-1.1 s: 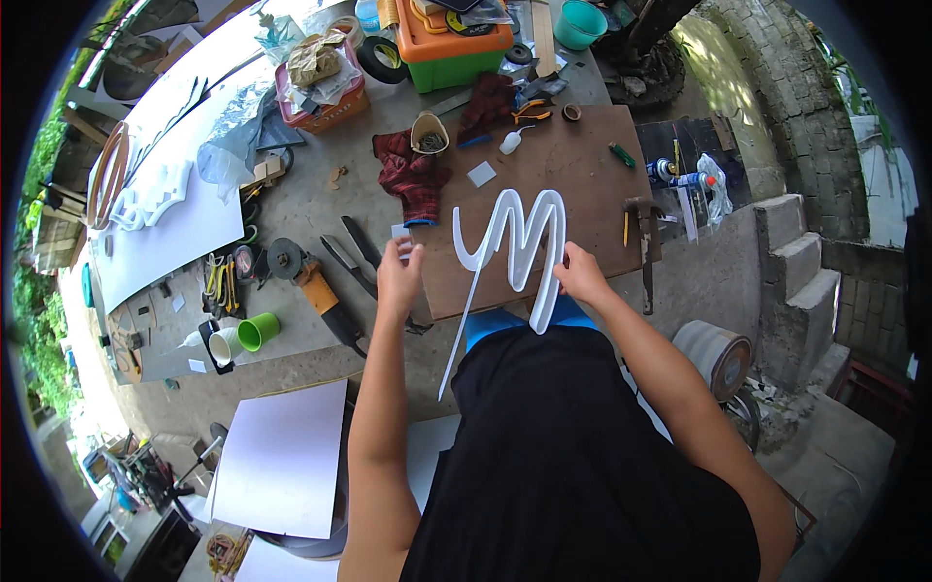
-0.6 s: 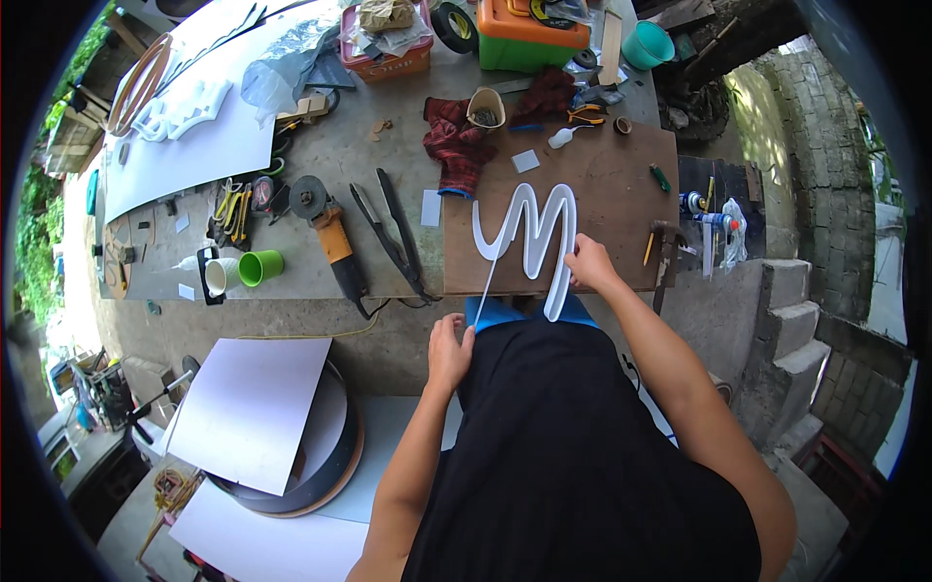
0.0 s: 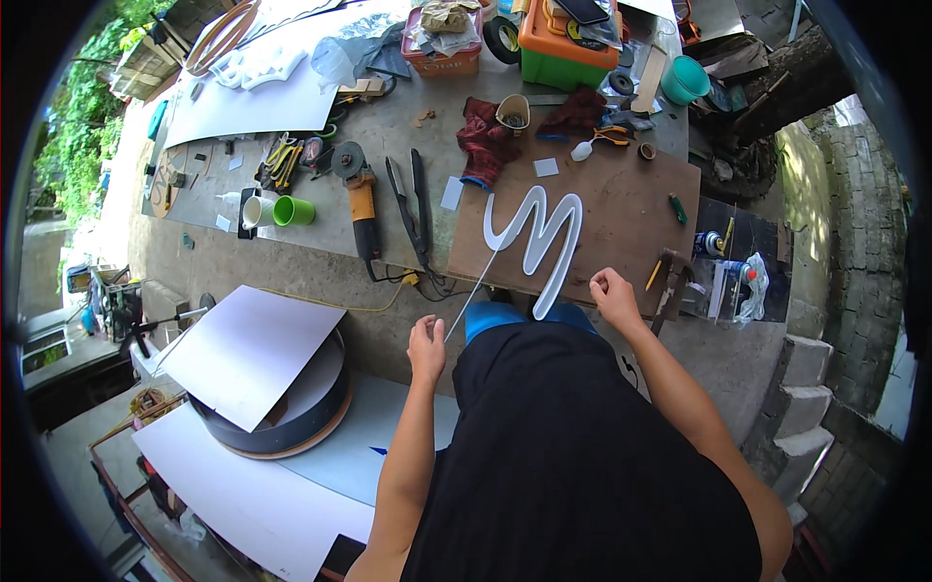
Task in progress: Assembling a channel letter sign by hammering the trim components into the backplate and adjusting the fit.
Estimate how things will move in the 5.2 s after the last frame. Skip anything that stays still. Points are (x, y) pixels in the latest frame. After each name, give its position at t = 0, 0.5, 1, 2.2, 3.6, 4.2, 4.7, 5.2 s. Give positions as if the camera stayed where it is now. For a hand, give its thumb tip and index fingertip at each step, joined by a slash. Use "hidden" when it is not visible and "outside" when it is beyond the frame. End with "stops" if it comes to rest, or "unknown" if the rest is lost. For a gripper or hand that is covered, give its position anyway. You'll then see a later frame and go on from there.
left hand: (440, 321)/(432, 317) (434, 333)/(428, 331) (432, 337)/(425, 336) (435, 333)/(428, 329) (444, 336)/(437, 327) (455, 333)/(451, 324) (459, 335)/(455, 328) (427, 295)/(413, 289)
right hand: (592, 283)/(595, 282) (616, 302)/(616, 303) stops

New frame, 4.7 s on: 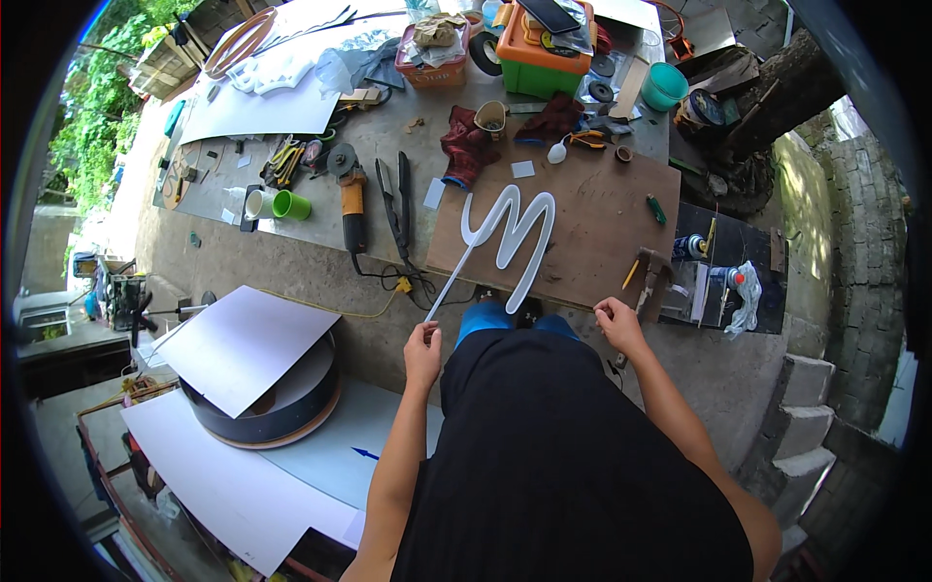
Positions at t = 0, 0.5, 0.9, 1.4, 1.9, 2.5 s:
black hair straightener: (398, 205) (398, 205) (398, 205) (400, 205) (359, 207) (389, 193)
left hand: (437, 330)/(434, 324) (409, 291)/(397, 285) (417, 248)/(395, 244) (428, 246)/(417, 254) (382, 249)/(365, 247) (442, 249)/(390, 215)
right hand: (597, 310)/(597, 310) (600, 308)/(600, 308) (588, 287)/(588, 286) (568, 287)/(569, 284) (561, 243)/(558, 236) (460, 228)/(416, 211)

